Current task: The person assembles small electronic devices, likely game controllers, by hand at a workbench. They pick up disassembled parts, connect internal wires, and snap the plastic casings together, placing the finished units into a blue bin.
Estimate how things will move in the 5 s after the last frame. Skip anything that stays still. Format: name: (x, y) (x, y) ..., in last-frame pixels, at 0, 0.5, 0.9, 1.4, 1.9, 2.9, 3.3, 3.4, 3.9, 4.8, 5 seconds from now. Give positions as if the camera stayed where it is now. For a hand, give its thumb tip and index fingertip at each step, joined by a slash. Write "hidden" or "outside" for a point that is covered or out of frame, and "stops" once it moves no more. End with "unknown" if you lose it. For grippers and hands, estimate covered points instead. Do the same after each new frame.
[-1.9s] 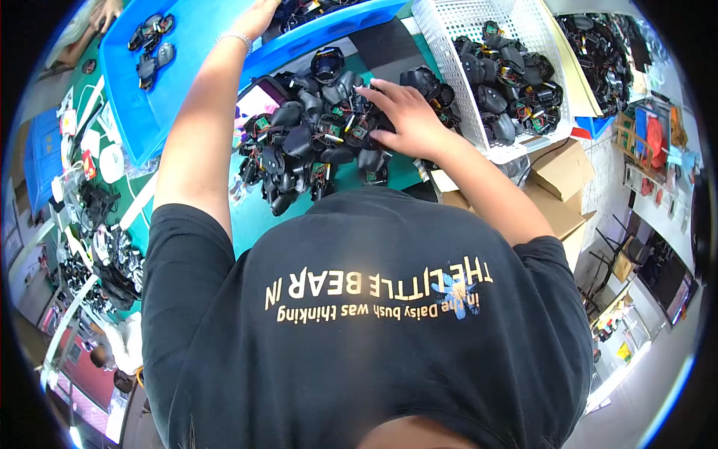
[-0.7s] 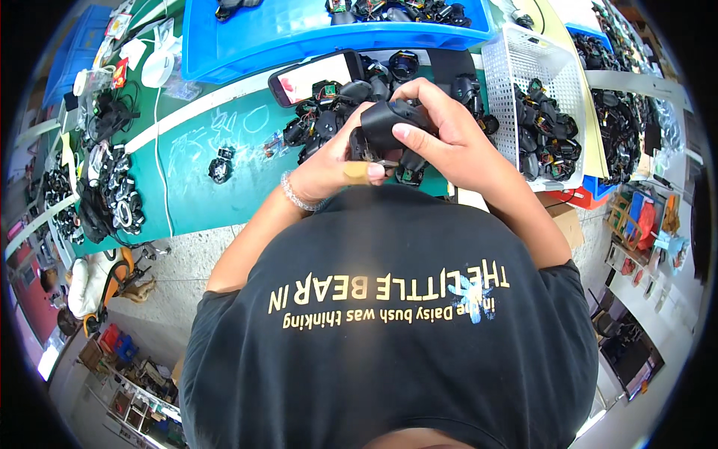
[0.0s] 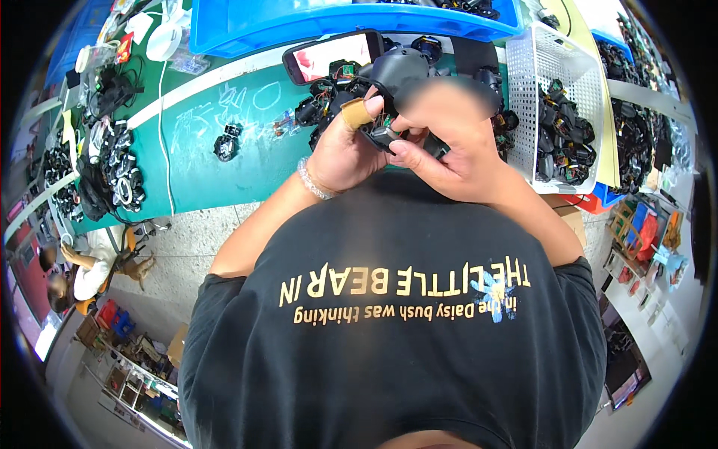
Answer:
black casing assembly with wired circuit board: (393, 99) (378, 96) (347, 150) (360, 147) (372, 141) (374, 153) (375, 154) (366, 156) (344, 156) (351, 169) (347, 172)
black casing assembly with wired circuit board: (426, 48) (426, 48) (426, 48) (423, 45) (468, 67) (388, 103) (385, 102) (376, 106) (362, 111) hidden hidden
black casing assembly with yellow battery: hidden hidden hidden hidden hidden hidden hidden hidden (411, 49) (424, 113) (412, 93)
left hand: (372, 91)/(409, 93) (361, 102)/(385, 91) (330, 139)/(373, 121) (338, 102)/(384, 105) (355, 97)/(395, 106) (369, 105)/(395, 99) (367, 104)/(385, 98) (361, 112)/(380, 107) (318, 104)/(368, 91) (344, 114)/(410, 117) (360, 108)/(403, 112)
right hand: (396, 148)/(405, 130) (376, 148)/(387, 142) (459, 70)/(467, 58) (434, 50)/(422, 33) (488, 52)/(466, 36) (419, 98)/(420, 79) (395, 116)/(407, 107) (390, 123)/(400, 113) (412, 51)/(410, 41) (419, 132)/(399, 122) (407, 123)/(398, 104)

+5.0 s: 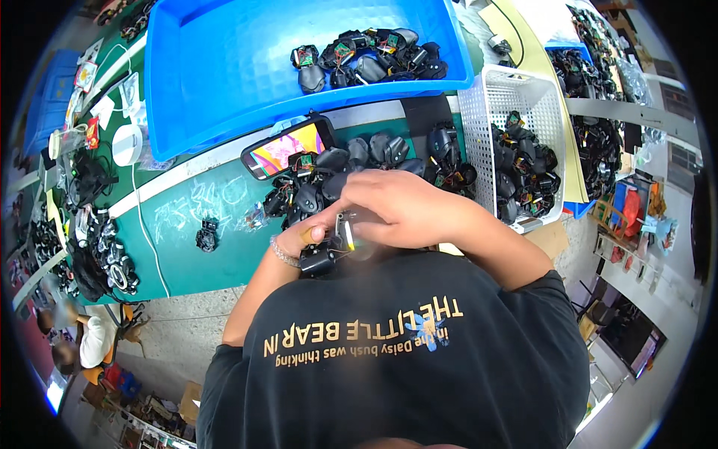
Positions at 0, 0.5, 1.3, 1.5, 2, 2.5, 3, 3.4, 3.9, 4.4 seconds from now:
black casing assembly with wired circuit board: (320, 258) (318, 231) (310, 208) (308, 212) (306, 212) (303, 212) stops
black casing assembly with wired circuit board: hidden (352, 217) (342, 198) (340, 202) (341, 201) (338, 201) (339, 202) (334, 200) stops
black casing assembly with yellow battery: (357, 232) (348, 77) (222, 103) stops
gray shell assembly with circuit board: (307, 67) (307, 67) (307, 67) (281, 70) (239, 63) stops
open black casing assembly with circuit board: hidden (338, 48) (338, 48) (338, 48) (338, 48) (288, 72) (283, 67) stops
black shell assembly with buttons: hidden hidden (350, 62) (350, 62) (350, 62) (350, 62) (350, 62) (357, 72) (308, 59) (257, 104)
dark gray shell assembly with circuit board: hidden (388, 37) (388, 37) (388, 37) (388, 37) (388, 37) (388, 37) (388, 37) (379, 39) (370, 42)
left hand: (317, 228)/(362, 198) (315, 202)/(370, 205) (312, 183)/(363, 191) (310, 186)/(362, 191) (309, 187)/(362, 193) (306, 187)/(360, 191) (308, 189)/(362, 194) (304, 187)/(358, 192) (300, 187)/(353, 190) (297, 190)/(352, 193)
right hand: (363, 229)/(351, 212) (353, 88)/(352, 67) (285, 113)/(296, 101) (295, 78)/(294, 74) (293, 56)/(290, 64) (302, 87)/(292, 88) (376, 59)/(364, 56) (383, 80)/(360, 64) (316, 57)/(311, 53) (353, 45)/(350, 26)

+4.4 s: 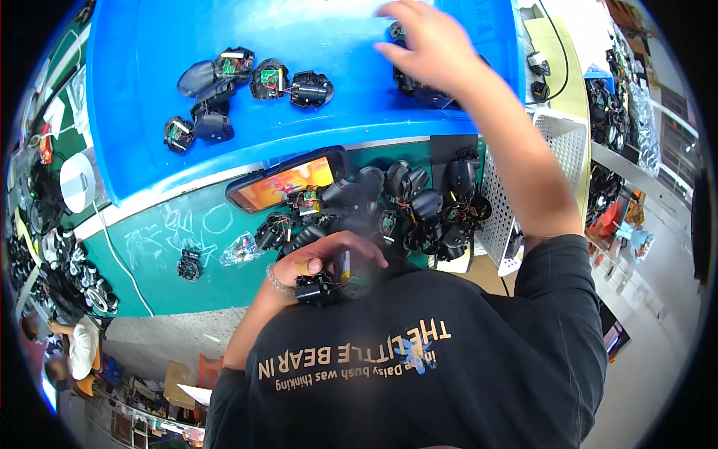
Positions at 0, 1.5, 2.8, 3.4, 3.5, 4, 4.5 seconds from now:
black casing assembly with wired circuit board: (315, 287) (322, 286) (318, 288) (309, 298) (309, 298) (313, 301) (317, 304)
black casing assembly with wired circuit board: (353, 275) (359, 274) (355, 276) (347, 285) (347, 284) (352, 287) (356, 289)
dark gray shell assembly with circuit board: (402, 36) (336, 58) stops
open black casing assembly with red wires: (421, 88) (374, 85) (349, 99) stops
dark navy shell assembly: hidden (452, 64) (437, 76) (331, 77) stops
black shell assembly with buttons: hidden (472, 67) (472, 67) (472, 67) (468, 63) (448, 59) (366, 77)
dark shell assembly with dangling battery: hidden (473, 93) (473, 93) (473, 93) (473, 93) (473, 93) (454, 91)
right hand: (383, 40)/(383, 12) (386, 98)/(389, 84) (449, 72)/(438, 46) (439, 47)/(435, 25) (475, 76)/(464, 50) (450, 80)/(436, 53) (452, 88)/(454, 70)

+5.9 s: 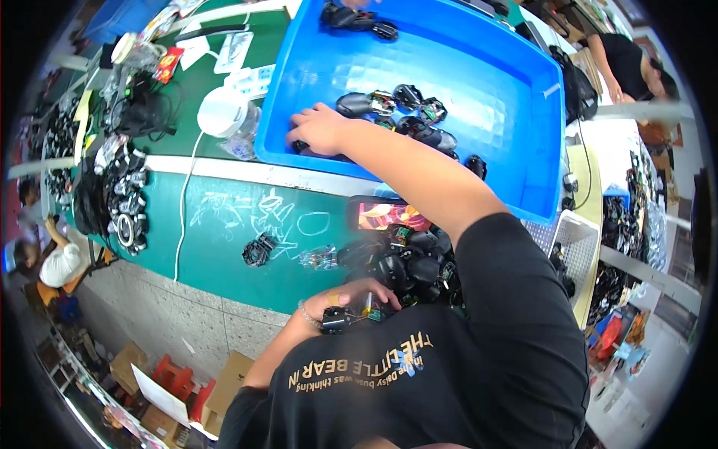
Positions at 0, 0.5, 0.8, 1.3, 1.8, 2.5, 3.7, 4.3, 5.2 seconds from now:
black casing assembly with wired circuit board: (337, 319) (356, 317) (359, 313) (386, 304) (437, 348) hidden (369, 351) (368, 332) (382, 324)
black casing assembly with wired circuit board: (372, 310) (391, 310) (393, 306) (412, 308) (452, 333) hidden (397, 348) (401, 322) (405, 287)
gray shell assembly with circuit board: (366, 103) (366, 103) (408, 94) (473, 152) (473, 152) hidden hidden hidden hidden
black rounded shell assembly: hidden hidden hidden hidden hidden hidden (498, 177) (381, 321) (423, 351)
left hand: (347, 296)/(387, 299) (365, 296)/(403, 301) (369, 293)/(404, 298) (393, 292)/(419, 303) (441, 330)/(455, 323) (439, 335)/(453, 326) (378, 324)/(406, 333) (364, 267)/(396, 278) (393, 274)/(418, 272)
right hand: (306, 155)/(292, 141) (480, 188)/(475, 183) (387, 109)/(387, 80) (453, 123)/(450, 106) (469, 98)/(465, 82) (451, 156)/(438, 134) (494, 175)/(501, 161) (380, 335)/(376, 296) (434, 363)/(416, 354)

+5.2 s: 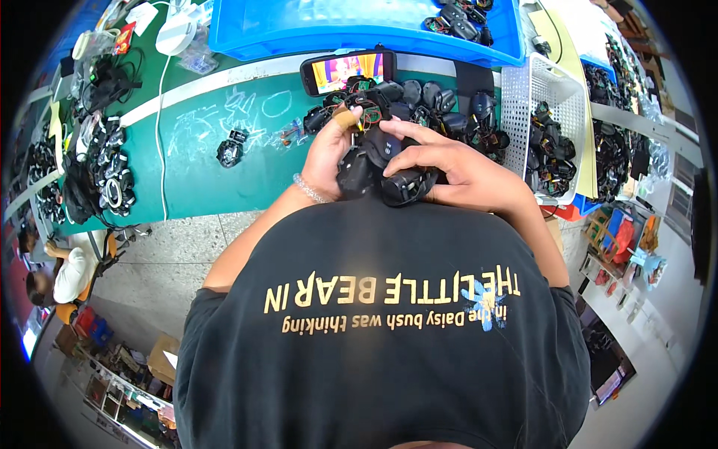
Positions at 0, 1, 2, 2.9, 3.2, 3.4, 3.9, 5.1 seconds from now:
black casing assembly with wired circuit board: (357, 168) (363, 161) (369, 172) (340, 169) (352, 169) (349, 171) (342, 186) (330, 206)
black casing assembly with wired circuit board: (370, 121) (367, 129) (406, 177) (376, 166) (392, 162) (388, 169) (384, 179) (366, 197)
black rounded shell assembly: (402, 174) (442, 163) (484, 103) hidden hidden hidden hidden hidden
black wired shell assembly with battery: hidden hidden hidden (445, 84) (470, 122) (471, 144) (456, 140) (472, 105)
left hand: (351, 106)/(381, 106) (346, 109)/(378, 114) (365, 118)/(420, 128) (325, 113)/(383, 115) (348, 108)/(403, 118) (349, 113)/(398, 122) (331, 127)/(394, 130) (309, 151)/(373, 146)
right hand: (421, 191)/(394, 176) (441, 164)/(415, 133) (476, 101)/(496, 92) (447, 93)/(454, 84) (519, 112)/(490, 110) (528, 104)/(499, 130) (524, 114)/(499, 131) (478, 105)/(466, 98)

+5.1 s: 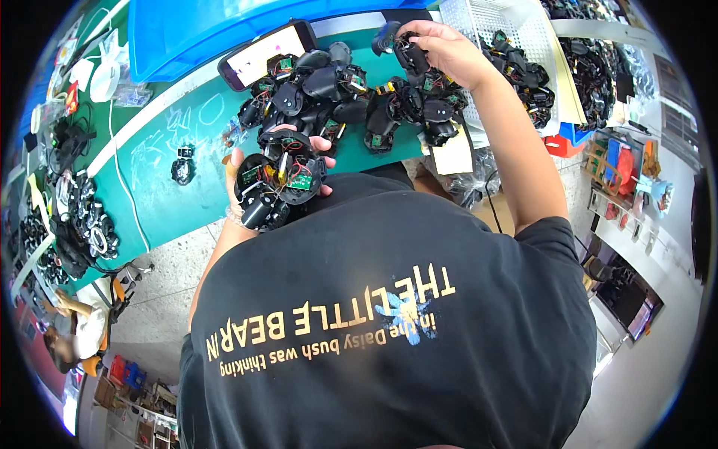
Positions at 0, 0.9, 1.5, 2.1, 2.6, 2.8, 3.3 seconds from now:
black casing assembly with wired circuit board: (261, 195) (262, 177) (242, 184) (246, 182) (248, 182) (245, 181) (243, 179)
black casing assembly with wired circuit board: (298, 176) (308, 162) (281, 171) (289, 175) stops
black wired shell assembly with battery: (404, 47) (345, 122) (313, 141) (341, 129) (360, 131) (357, 129) (358, 125)
left hand: (224, 146)/(293, 121) (225, 120)/(307, 97) (212, 138)/(299, 104) (232, 132)/(308, 117) (257, 126)/(331, 122) (257, 128)/(331, 114) (265, 112)/(333, 116)
right hand: (410, 45)/(395, 42) (345, 112)/(340, 105) (316, 137)/(296, 94) (340, 110)/(331, 101) (364, 112)/(353, 89) (353, 118)/(346, 90) (350, 122)/(350, 100)

